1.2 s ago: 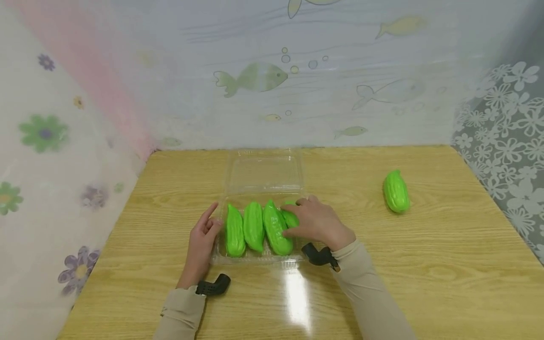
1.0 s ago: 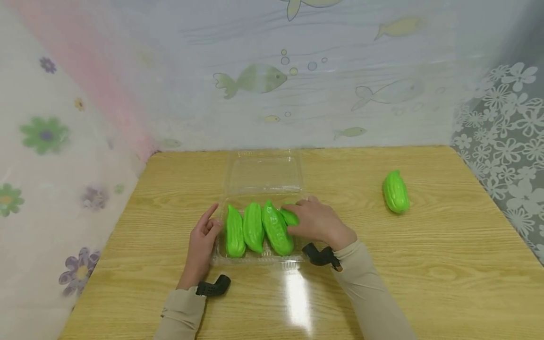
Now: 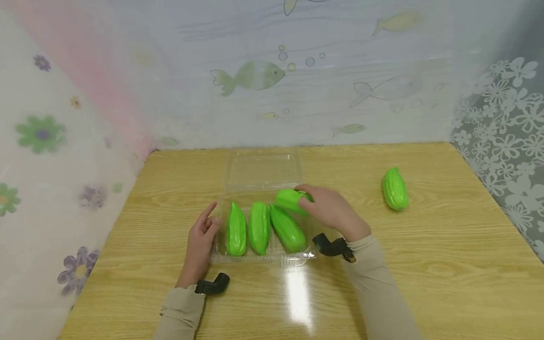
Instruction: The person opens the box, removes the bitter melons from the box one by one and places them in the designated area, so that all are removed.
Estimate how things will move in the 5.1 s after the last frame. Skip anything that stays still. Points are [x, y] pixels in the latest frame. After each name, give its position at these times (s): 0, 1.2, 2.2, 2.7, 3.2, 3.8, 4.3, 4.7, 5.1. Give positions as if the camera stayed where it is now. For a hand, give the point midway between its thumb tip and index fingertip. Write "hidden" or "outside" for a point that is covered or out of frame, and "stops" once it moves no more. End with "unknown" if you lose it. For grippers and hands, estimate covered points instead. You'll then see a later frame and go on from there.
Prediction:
green bitter melon: [394, 190] [394, 190] [394, 190] [394, 190] [394, 190] [394, 190] [393, 187] [384, 187] [371, 188]
green bitter melon: [293, 202] [319, 184] [360, 174] [380, 170] [397, 169] [418, 173] [412, 182] [402, 185] [389, 187]
right hand: [295, 194] [321, 174] [367, 166] [389, 164] [408, 164] [427, 171] [419, 178] [406, 179] [391, 181]

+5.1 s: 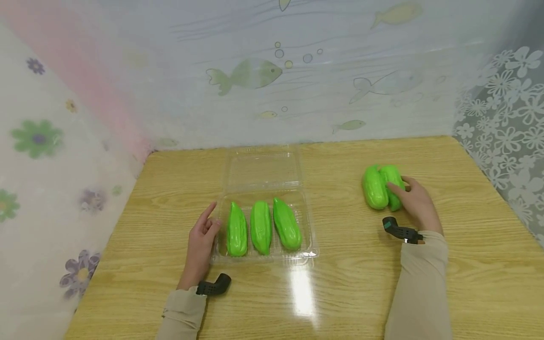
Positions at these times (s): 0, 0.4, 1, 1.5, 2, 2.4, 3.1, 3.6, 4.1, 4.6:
green bitter melon: [375, 188] [365, 190] [348, 189] [340, 187] stops
green bitter melon: [393, 186] [382, 188] [365, 186] [360, 185] stops
right hand: [394, 179] [382, 179] [366, 178] [371, 176] [376, 162] [353, 159] [306, 168] [279, 183] [272, 197] [266, 214]

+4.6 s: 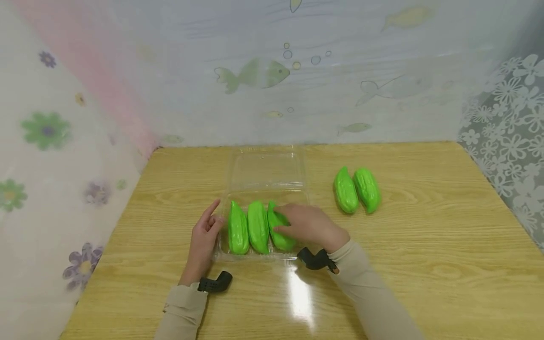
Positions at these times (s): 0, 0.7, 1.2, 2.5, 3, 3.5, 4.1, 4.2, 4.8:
green bitter melon: [367, 190] [367, 190] [367, 190] [367, 190] [367, 190] [367, 190] [367, 190] [370, 193] [355, 195]
green bitter melon: [280, 228] [280, 225] [282, 211] [357, 175] [382, 177] [393, 183] [389, 191] [387, 191] [372, 190]
right hand: [271, 217] [270, 219] [277, 206] [355, 164] [382, 164] [394, 171] [387, 180] [384, 180] [367, 180]

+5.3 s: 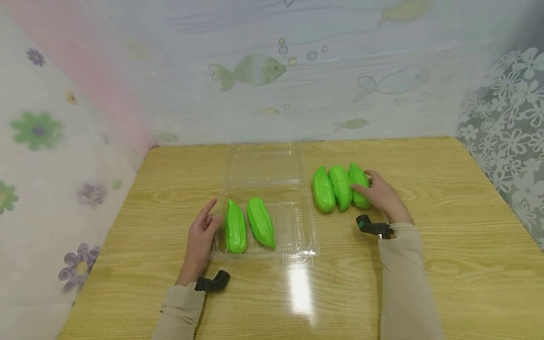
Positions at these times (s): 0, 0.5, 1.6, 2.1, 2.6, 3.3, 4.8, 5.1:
right hand: [356, 177] [352, 177] [366, 160] [339, 162] [317, 172] [284, 190] [246, 225] [244, 226]

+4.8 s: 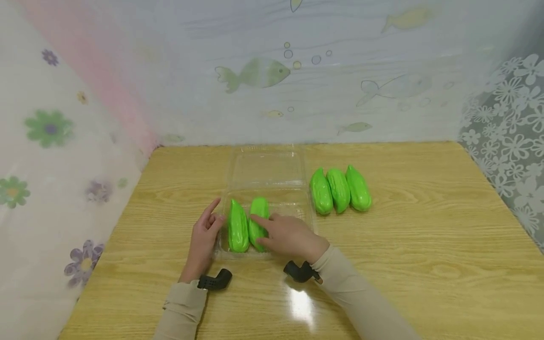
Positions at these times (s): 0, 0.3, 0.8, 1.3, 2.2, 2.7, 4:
green bitter melon: [258, 223] [257, 218] [258, 219] [259, 217] [282, 194] [308, 180] [361, 166]
right hand: [250, 229] [248, 230] [252, 233] [256, 227] [283, 200] [307, 180] [359, 162]

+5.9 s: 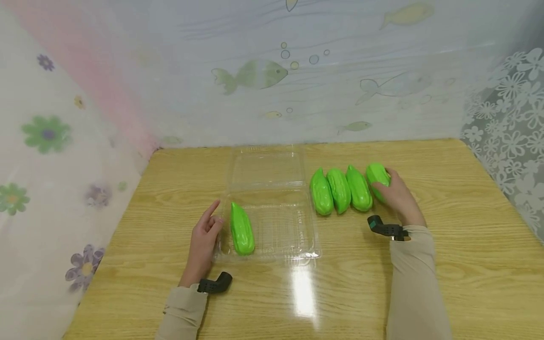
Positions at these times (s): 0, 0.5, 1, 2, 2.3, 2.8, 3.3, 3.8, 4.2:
right hand: [378, 172] [376, 174] [373, 175] [377, 174] [380, 173] [388, 166] [385, 157] [356, 152] [328, 156]

